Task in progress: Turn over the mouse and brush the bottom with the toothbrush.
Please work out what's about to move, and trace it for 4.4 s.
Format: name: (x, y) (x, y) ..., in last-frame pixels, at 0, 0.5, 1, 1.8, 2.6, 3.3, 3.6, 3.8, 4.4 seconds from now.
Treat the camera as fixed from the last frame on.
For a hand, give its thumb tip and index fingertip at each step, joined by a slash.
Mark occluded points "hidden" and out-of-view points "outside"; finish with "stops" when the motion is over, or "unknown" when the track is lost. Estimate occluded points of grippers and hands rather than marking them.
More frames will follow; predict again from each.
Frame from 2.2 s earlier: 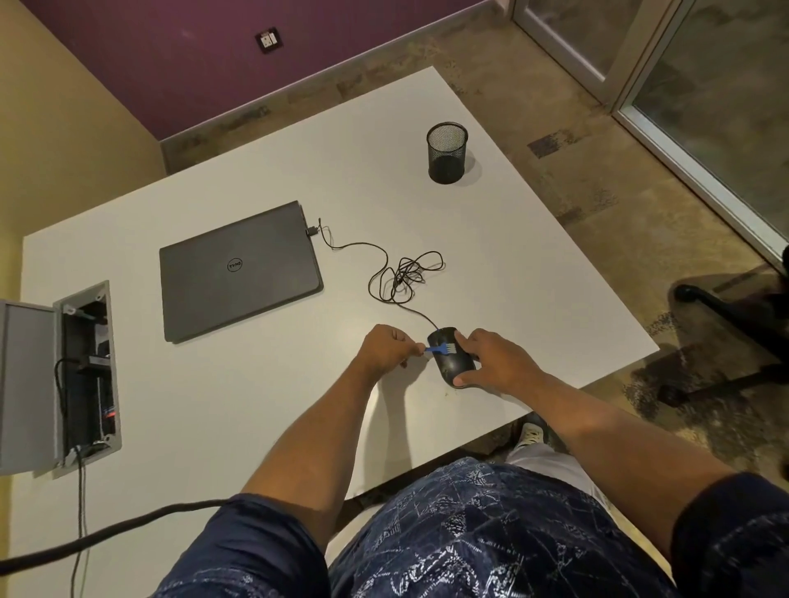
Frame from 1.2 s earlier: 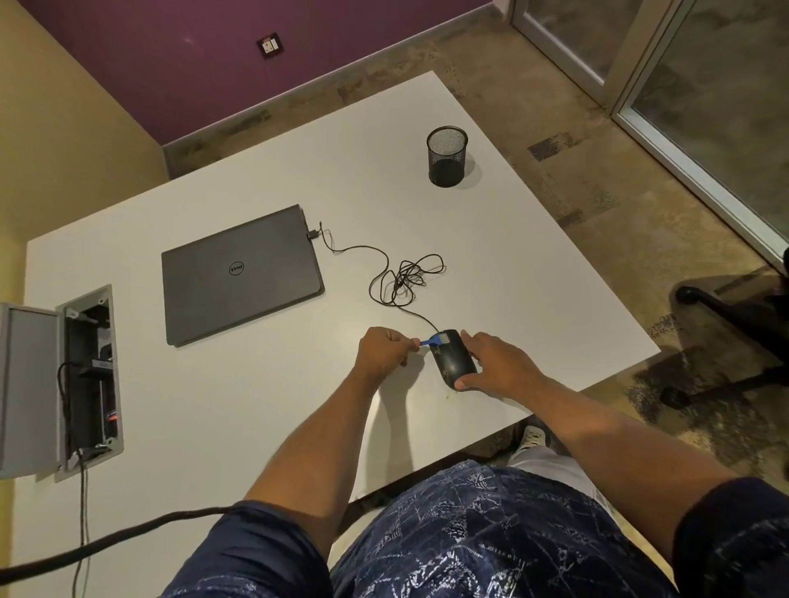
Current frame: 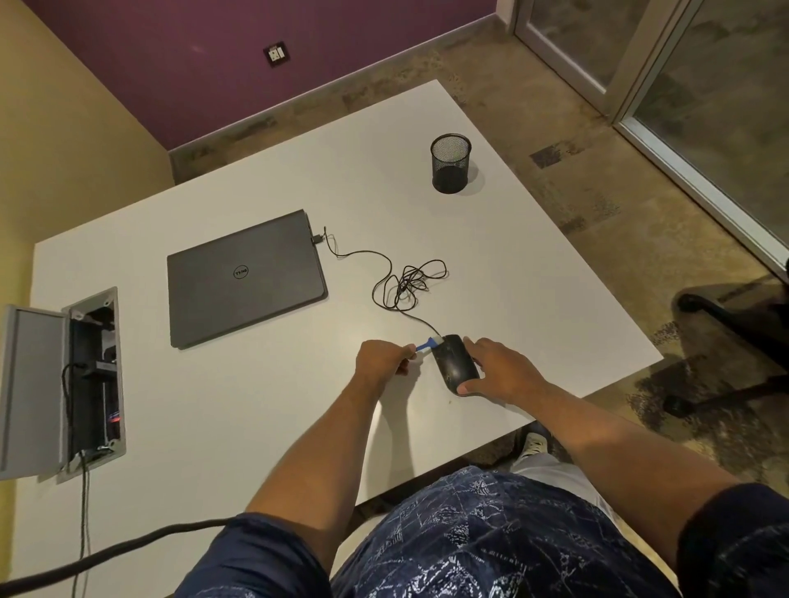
blue toothbrush: (422, 348) (423, 350) (423, 355) (410, 354) (424, 352) (412, 361) (425, 354) (418, 353) (412, 371)
left hand: (413, 352)/(411, 363) (414, 354)/(411, 366) (411, 362)/(412, 372) (398, 362)/(403, 369) (416, 362)/(418, 373) (408, 367)/(410, 376) (416, 366)/(419, 372) (412, 363)/(418, 371) (403, 377)/(405, 383)

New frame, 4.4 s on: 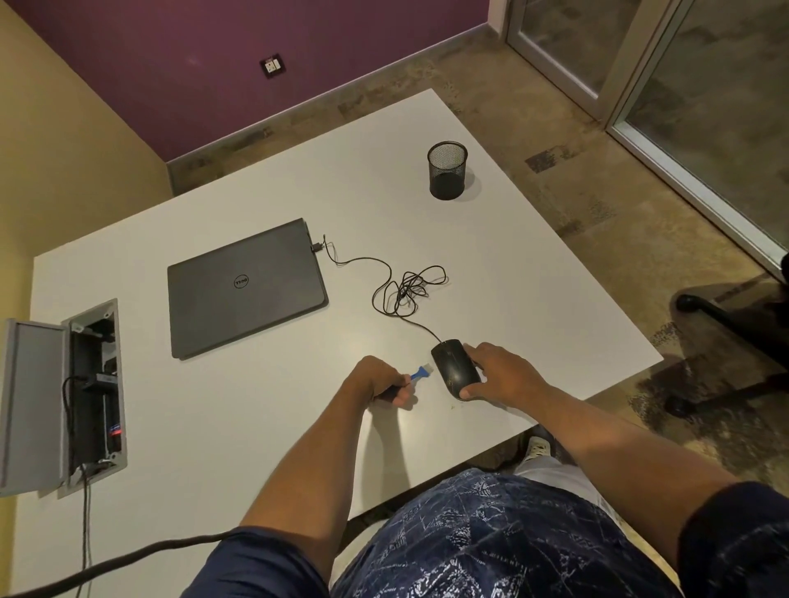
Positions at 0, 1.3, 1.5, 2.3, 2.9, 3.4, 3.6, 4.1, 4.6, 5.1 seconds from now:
blue toothbrush: (414, 377) (414, 397) (427, 373) (437, 373) (439, 403) (419, 377) (414, 371) (422, 360) (421, 355) (417, 347)
left hand: (405, 383)/(407, 389) (395, 397)/(400, 406) (414, 382)/(408, 393) (420, 381)/(412, 389) (411, 403)/(421, 405) (408, 389)/(410, 397) (400, 384)/(405, 389) (411, 373)/(412, 383) (411, 367)/(414, 372) (409, 358)/(410, 366)
right hand: (460, 394)/(462, 345) (461, 395)/(461, 349) (460, 395)/(461, 350) (464, 393)/(461, 341) (481, 393)/(456, 344) stops

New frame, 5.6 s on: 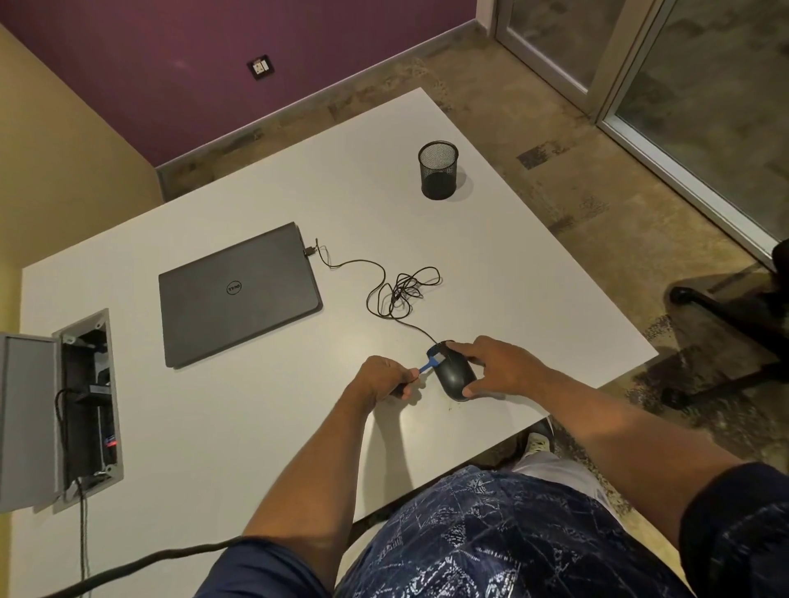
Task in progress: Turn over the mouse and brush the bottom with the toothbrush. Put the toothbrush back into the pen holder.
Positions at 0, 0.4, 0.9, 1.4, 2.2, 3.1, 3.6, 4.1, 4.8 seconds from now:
blue toothbrush: (425, 367) (423, 370) (421, 355) (429, 382) (452, 418) (439, 333) (447, 282) (451, 188) (447, 157)
left hand: (417, 375)/(414, 388) (415, 378)/(412, 392) (412, 366)/(413, 375) (415, 393)/(409, 405) (432, 418)/(435, 419) (444, 342)/(443, 351) (454, 287)/(453, 292) (448, 196)/(439, 218) (446, 207)/(429, 181)
right hand: (464, 393)/(450, 341) (464, 392)/(452, 342) (464, 392)/(452, 342) (464, 390)/(453, 342) (469, 375)/(455, 342) (458, 335)/(456, 343) (461, 296)/(456, 296) (466, 201)/(462, 200) (465, 146)/(458, 151)

